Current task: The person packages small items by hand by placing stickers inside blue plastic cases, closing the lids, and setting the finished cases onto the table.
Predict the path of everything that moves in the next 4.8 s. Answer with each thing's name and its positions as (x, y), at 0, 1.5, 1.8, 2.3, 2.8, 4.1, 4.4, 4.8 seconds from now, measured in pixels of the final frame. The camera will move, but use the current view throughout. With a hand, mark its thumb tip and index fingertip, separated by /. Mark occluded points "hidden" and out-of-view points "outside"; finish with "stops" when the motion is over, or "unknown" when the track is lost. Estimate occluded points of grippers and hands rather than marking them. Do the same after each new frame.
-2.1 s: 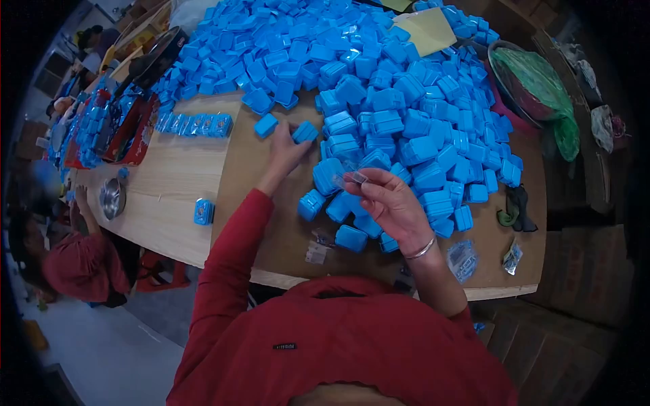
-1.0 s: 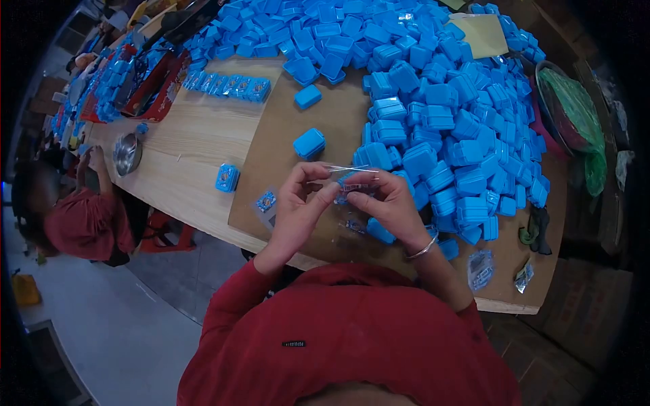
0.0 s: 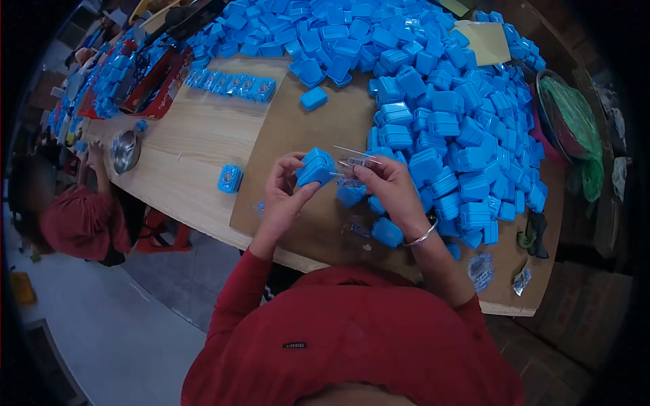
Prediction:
blue plastic case: (316, 167) (307, 193) (311, 197) (316, 199) (317, 195) (214, 159) stops
clear printed plastic bag: (351, 168) (335, 181) (331, 186) (330, 189) (323, 187) (215, 156) stops
clear printed plastic bag: hidden hidden hidden hidden hidden (271, 212) (271, 212) (278, 198)
left hand: (317, 186)/(302, 164) (307, 212)/(300, 187) (308, 213)/(301, 164) (318, 208)/(307, 162) (318, 204)/(302, 167) (220, 162)/(209, 152) (207, 168)/(196, 163) (271, 210)/(269, 208)
right hand: (357, 169)/(352, 166) (341, 185)/(333, 177) (343, 197)/(340, 177) (322, 220)/(324, 149) (321, 219)/(332, 149) (229, 181)/(226, 144) (250, 187)/(250, 157) (281, 200)/(282, 187)

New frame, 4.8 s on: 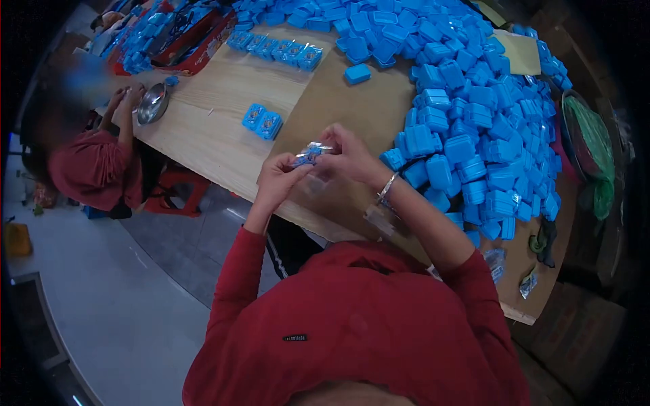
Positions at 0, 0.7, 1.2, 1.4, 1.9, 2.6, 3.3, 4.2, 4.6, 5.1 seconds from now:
blue plastic case: hidden hidden (418, 211) (418, 211) (418, 211) (418, 211) (355, 201) (361, 211) (366, 212) (371, 217)
clear printed plastic bag: (315, 158) (365, 128) (462, 181) (461, 207) (474, 232) (422, 206) (402, 216) (403, 211) (409, 217) (412, 220)
left hand: (307, 168)/(305, 167) (352, 133)/(349, 123) (406, 175)/(402, 126) (451, 211)/(449, 216) (454, 224)/(452, 210) (396, 208)/(396, 196) (365, 212)/(355, 201) (368, 227)/(358, 196) (373, 237)/(364, 183) (379, 242)/(375, 188)
right hand: (319, 159)/(323, 147) (372, 120)/(374, 116) (475, 178)/(475, 174) (472, 209)/(472, 206) (483, 234)/(481, 233) (434, 206)/(436, 202) (402, 215)/(407, 207) (398, 217)/(390, 203) (404, 233)/(399, 216) (406, 238)/(404, 222)

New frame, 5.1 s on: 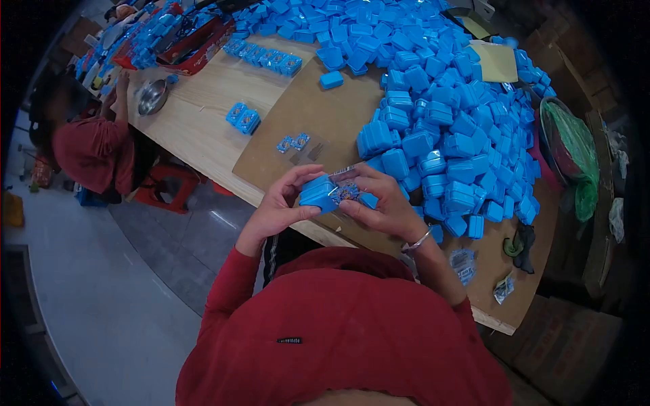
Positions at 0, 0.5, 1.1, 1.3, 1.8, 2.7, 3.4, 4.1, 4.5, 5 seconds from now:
blue plastic case: (319, 194) (317, 190) (324, 189) (330, 182) (337, 183) (238, 148) (225, 107) stops
blue plastic case: hidden hidden hidden hidden hidden hidden hidden hidden (380, 141) (330, 154)
clear printed plastic bag: (344, 188) (345, 187) (343, 177) (340, 167) (342, 172) (238, 146) (226, 105) stops
clear printed plastic bag: (303, 143) (303, 143) (303, 143) (303, 143) (303, 143) (303, 143) (297, 141) (354, 198) (404, 190) (373, 151)
left hand: (320, 213)/(320, 166) (319, 209)/(316, 157) (323, 203)/(317, 156) (330, 192)/(321, 149) (327, 193)/(322, 161) (235, 154)/(231, 144) (255, 131)/(246, 117) (346, 200)/(341, 203) (378, 152)/(386, 130) (336, 150)/(326, 134)
right hand: (343, 208)/(342, 194) (343, 210)/(341, 194) (345, 200)/(357, 169) (328, 202)/(354, 139) (332, 205)/(352, 135) (307, 206)/(303, 162) (306, 142)/(311, 138) (375, 189)/(376, 188) (423, 192)/(417, 191) (391, 158)/(387, 159)

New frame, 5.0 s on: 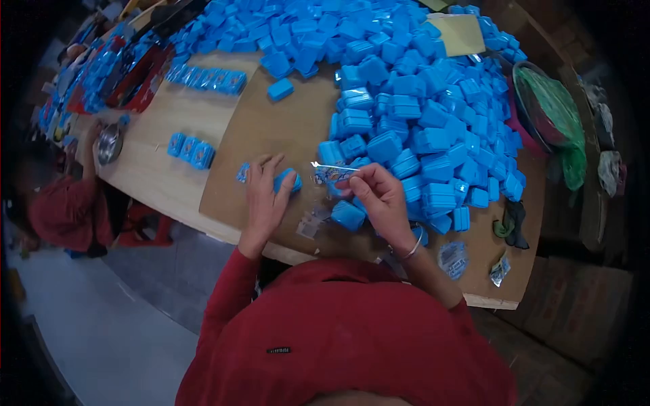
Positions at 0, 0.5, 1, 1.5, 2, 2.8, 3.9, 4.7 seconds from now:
blue plastic case: (288, 182) (282, 185) (270, 198) (277, 215) (283, 217) (311, 222) (298, 220) (303, 225)
clear printed plastic bag: (333, 177) (315, 212) (302, 204) (309, 203) (313, 207) (339, 215) (304, 207) (307, 221)
left hand: (295, 177)/(281, 160) (280, 195)/(272, 182) (265, 203)/(259, 192) (274, 225)/(268, 202) (281, 231)/(278, 200) (303, 239)/(303, 189) (290, 227)/(301, 186) (308, 239)/(302, 208)
right hand: (354, 181)/(350, 182) (320, 217)/(320, 208) (308, 211)/(310, 202) (310, 206)/(303, 196) (318, 221)/(312, 207) (334, 225)/(330, 213) (307, 239)/(298, 173) (311, 241)/(306, 182)

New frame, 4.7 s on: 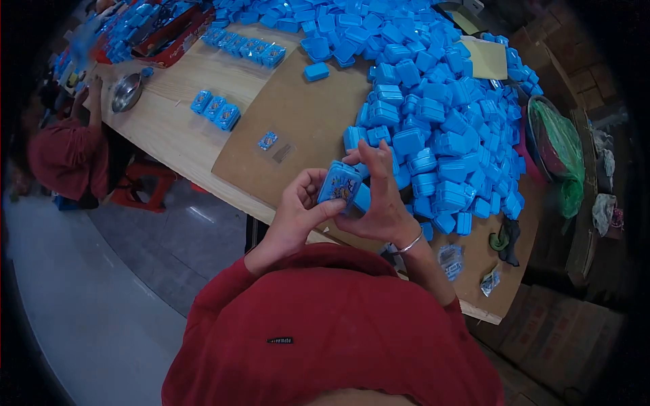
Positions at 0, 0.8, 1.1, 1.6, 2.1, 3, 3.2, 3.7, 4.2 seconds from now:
blue plastic case: (340, 187) (195, 93) stops
blue plastic case: hidden hidden hidden hidden hidden (398, 171) (323, 169) (306, 183) (311, 195)
clear printed plastic bag: (344, 184) (196, 91) stops
clear printed plastic bag: (272, 145) (272, 145) (269, 142) (272, 142) (312, 178) (426, 209) (415, 207) (356, 211) (340, 198)
left hand: (341, 202)/(335, 175) (191, 90)/(194, 95) (186, 99)/(174, 94) (269, 143)/(259, 129) (315, 175)/(316, 173) (391, 179)/(401, 151) (330, 178)/(320, 154) (341, 224)/(344, 202) (310, 194)/(304, 181)
right hand: (338, 208)/(361, 141) (315, 174)/(314, 157) (277, 132)/(281, 125) (302, 157)/(309, 150) (327, 179)/(330, 175) (432, 220)/(431, 217) (421, 216)/(421, 213) (361, 220)/(359, 215) (345, 211)/(345, 203)

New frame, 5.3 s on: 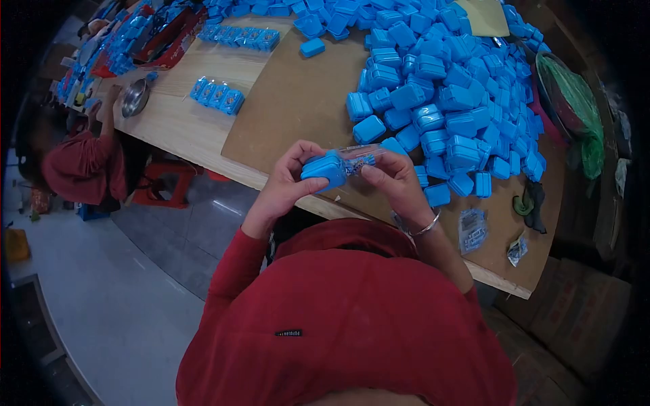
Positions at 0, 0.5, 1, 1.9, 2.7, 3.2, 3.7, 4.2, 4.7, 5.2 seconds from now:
blue plastic case: (324, 171) (328, 170) (334, 158) (345, 158) (341, 156) (339, 140) (335, 148) (344, 165) (172, 117) (188, 87)
clear printed plastic bag: (356, 160) (355, 158) (348, 144) (354, 136) (338, 136) (331, 128) (334, 141) (347, 159) (171, 114) (189, 85)
clear printed plastic bag: (343, 172) (343, 172) (343, 172) (343, 172) (343, 172) (343, 172) (343, 172) (343, 172) (343, 172) (343, 158)
left hand: (326, 185)/(323, 153) (333, 184)/(334, 142) (343, 152)/(344, 132) (352, 157)/(341, 128) (350, 158)/(336, 122) (346, 141)/(323, 102) (346, 150)/(315, 106) (355, 175)/(333, 138) (171, 115)/(169, 118) (187, 87)/(178, 86)
right hand: (362, 169)/(351, 160) (357, 172)/(359, 153) (324, 181)/(353, 119) (343, 183)/(370, 117) (341, 186)/(382, 106) (332, 179)/(366, 114) (334, 186)/(368, 110) (335, 193)/(354, 112) (370, 172)/(371, 159) (339, 152)/(339, 147)

